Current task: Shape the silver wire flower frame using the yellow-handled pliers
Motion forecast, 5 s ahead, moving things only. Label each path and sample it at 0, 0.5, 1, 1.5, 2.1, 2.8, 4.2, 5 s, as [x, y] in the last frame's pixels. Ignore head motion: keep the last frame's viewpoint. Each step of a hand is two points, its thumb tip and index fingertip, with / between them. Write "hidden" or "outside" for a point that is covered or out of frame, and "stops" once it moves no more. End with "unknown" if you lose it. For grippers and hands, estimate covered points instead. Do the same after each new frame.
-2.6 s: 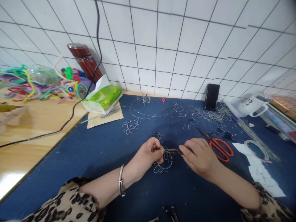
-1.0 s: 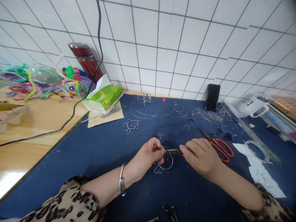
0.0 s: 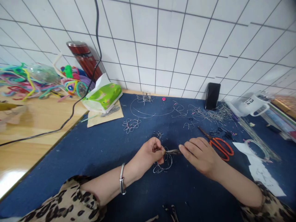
silver wire flower frame: [163, 160] [165, 162] [164, 160] [163, 160] [164, 161] [163, 154] [163, 156] [163, 157]
left hand: [166, 152]/[162, 148] [168, 154]/[164, 150] [166, 150]/[161, 148] [166, 152]/[162, 148] [166, 154]/[162, 150] [164, 145]/[159, 144] [164, 149]/[160, 147] [165, 150]/[162, 147]
right hand: [189, 154]/[180, 150] [185, 152]/[180, 147] [187, 150]/[182, 144] [186, 153]/[181, 147] [185, 151]/[183, 145] [184, 152]/[180, 146] [183, 154]/[180, 148] [186, 151]/[182, 146]

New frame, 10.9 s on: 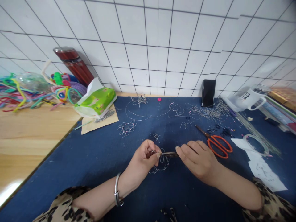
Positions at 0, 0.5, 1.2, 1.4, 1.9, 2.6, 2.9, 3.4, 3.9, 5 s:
silver wire flower frame: [160, 162] [159, 162] [160, 161] [159, 161] [159, 162] [159, 159] [159, 158] [161, 162] [163, 169] [164, 171]
yellow-handled pliers: [176, 154] [176, 154] [176, 153] [176, 154] [177, 154] [178, 146] [179, 145] [181, 143] stops
left hand: [161, 153]/[155, 151] [161, 154]/[156, 151] [161, 152]/[156, 150] [161, 152]/[156, 151] [161, 154]/[158, 151] [159, 148]/[157, 146] [159, 147]/[158, 144] [162, 150]/[162, 147] [166, 159]/[165, 157] [167, 161]/[168, 157]
right hand: [185, 155]/[177, 150] [184, 155]/[177, 150] [184, 154]/[177, 149] [183, 155]/[177, 149] [183, 154]/[177, 150] [180, 148]/[178, 144] [180, 149]/[179, 143] [175, 158]/[171, 154] [169, 159]/[169, 162] [170, 159]/[170, 161]

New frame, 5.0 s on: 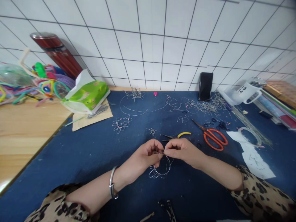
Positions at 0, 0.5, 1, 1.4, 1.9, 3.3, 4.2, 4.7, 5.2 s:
silver wire flower frame: [160, 165] [161, 165] [162, 165] [162, 164] [162, 165] [159, 159] [159, 160] [159, 160] [160, 158]
yellow-handled pliers: [177, 137] [177, 137] [177, 137] [177, 137] [177, 137] [178, 146] [177, 152] stops
left hand: [163, 155]/[164, 151] [164, 154]/[164, 152] [164, 155]/[165, 152] [163, 155]/[165, 152] [163, 155]/[163, 152] [160, 150]/[159, 147] [160, 153]/[160, 150] [160, 152]/[160, 150] [159, 151]/[157, 148]
right hand: [166, 153]/[166, 155] [166, 152]/[166, 154] [167, 151]/[166, 154] [168, 152]/[166, 154] [168, 152]/[166, 153] [180, 156]/[177, 144] [180, 157]/[177, 148] stops

